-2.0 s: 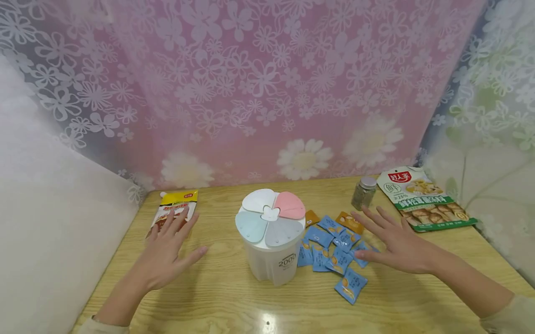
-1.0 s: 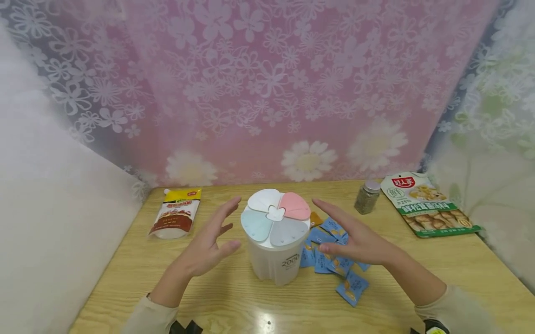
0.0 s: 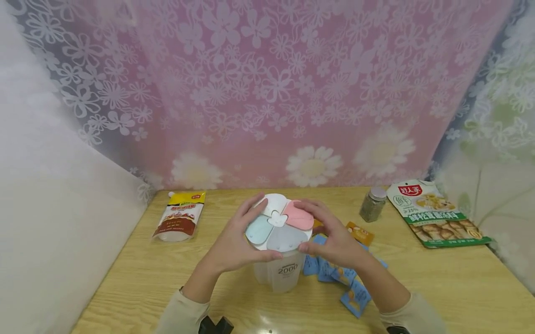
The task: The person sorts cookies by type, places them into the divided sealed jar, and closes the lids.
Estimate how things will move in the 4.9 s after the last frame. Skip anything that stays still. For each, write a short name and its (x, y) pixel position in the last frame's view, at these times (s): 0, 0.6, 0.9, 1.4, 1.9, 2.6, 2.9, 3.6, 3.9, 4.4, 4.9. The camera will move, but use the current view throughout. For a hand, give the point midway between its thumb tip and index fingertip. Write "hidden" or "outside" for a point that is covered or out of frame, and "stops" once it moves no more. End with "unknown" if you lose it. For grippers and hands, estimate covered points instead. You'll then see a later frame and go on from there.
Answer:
orange cookie packet: (318, 224) (318, 224) (318, 224) (318, 224) (318, 224) (319, 224) (319, 225) (319, 220) (324, 217) (332, 213) (336, 212)
left hand: (280, 225) (273, 208) (268, 205) stops
right hand: (301, 224) (303, 217) (308, 218) (322, 214) (321, 218) (318, 224) (317, 225) (322, 221) (327, 214) (338, 210) (347, 211)

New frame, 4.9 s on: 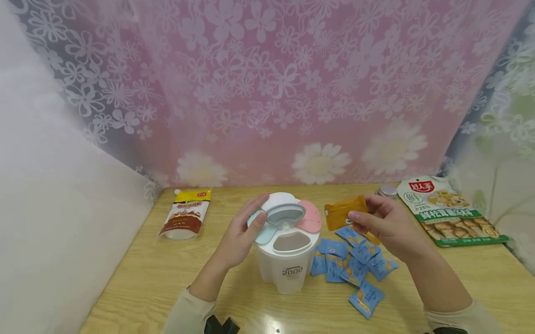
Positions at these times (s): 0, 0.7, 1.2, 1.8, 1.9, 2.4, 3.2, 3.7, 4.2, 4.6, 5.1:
orange cookie packet: (347, 213) (309, 225) hidden hidden hidden hidden hidden hidden hidden hidden hidden
orange cookie packet: (370, 235) (370, 235) (370, 235) (370, 235) (370, 235) (370, 235) (370, 235) (370, 235) (366, 229) (367, 228) (366, 223)
right hand: (356, 211) (324, 222) (313, 230) (337, 225) (342, 224) (354, 226) (371, 224) (373, 224) (372, 230) (375, 228) (374, 220)

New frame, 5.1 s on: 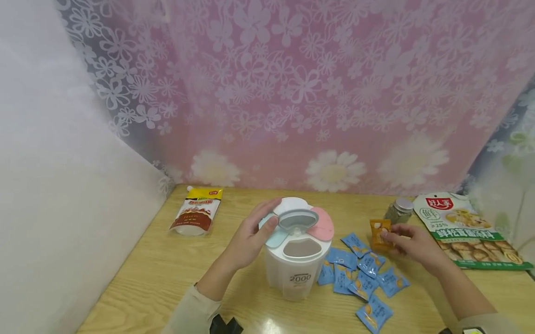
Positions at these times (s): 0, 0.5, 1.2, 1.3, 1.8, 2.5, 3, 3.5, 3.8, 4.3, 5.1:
orange cookie packet: (381, 235) (380, 225) (374, 227) (369, 226) (338, 222) (306, 242) hidden hidden hidden hidden hidden
left hand: (285, 208) (287, 208) (286, 208) (286, 209) (286, 208) (286, 208) (287, 210) (294, 221) (294, 222) (294, 223) (278, 214)
right hand: (387, 232) (388, 226) (383, 230) (379, 230) (350, 222) (323, 236) (327, 217) (324, 218) (319, 224) (319, 227) (329, 228)

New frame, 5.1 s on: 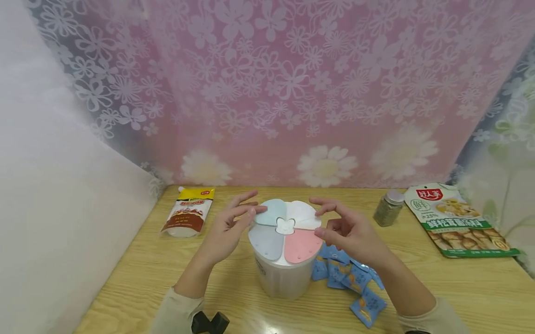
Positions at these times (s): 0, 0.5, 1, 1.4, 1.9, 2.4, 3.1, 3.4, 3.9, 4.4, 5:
blue cookie packet: (319, 269) (319, 269) (319, 269) (319, 269) (319, 269) (319, 269) (319, 269) (318, 270) (319, 268) (321, 262) (338, 263)
left hand: (268, 213) (273, 215) (284, 229) (278, 212) (275, 208) stops
right hand: (321, 225) (314, 226) (309, 228) (312, 222) (318, 222) (325, 236) (320, 250) (320, 256) (321, 257) (327, 248) (343, 245)

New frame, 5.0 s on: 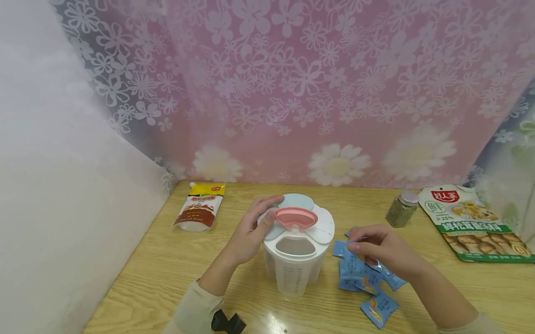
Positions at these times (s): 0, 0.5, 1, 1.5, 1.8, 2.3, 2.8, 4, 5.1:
blue cookie packet: (352, 263) (344, 248) (314, 230) (297, 246) hidden hidden hidden hidden hidden
right hand: (356, 245) (350, 229) (329, 224) (320, 231) (325, 229) (344, 226) (355, 235) (352, 267) (354, 262)

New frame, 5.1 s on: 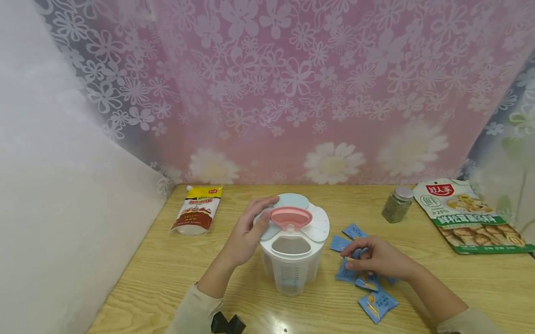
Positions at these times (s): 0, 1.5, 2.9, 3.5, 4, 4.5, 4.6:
blue cookie packet: (347, 270) (319, 233) hidden hidden hidden hidden hidden
right hand: (351, 260) (335, 217) (342, 227) (361, 216) (352, 225) (346, 239) (345, 239)

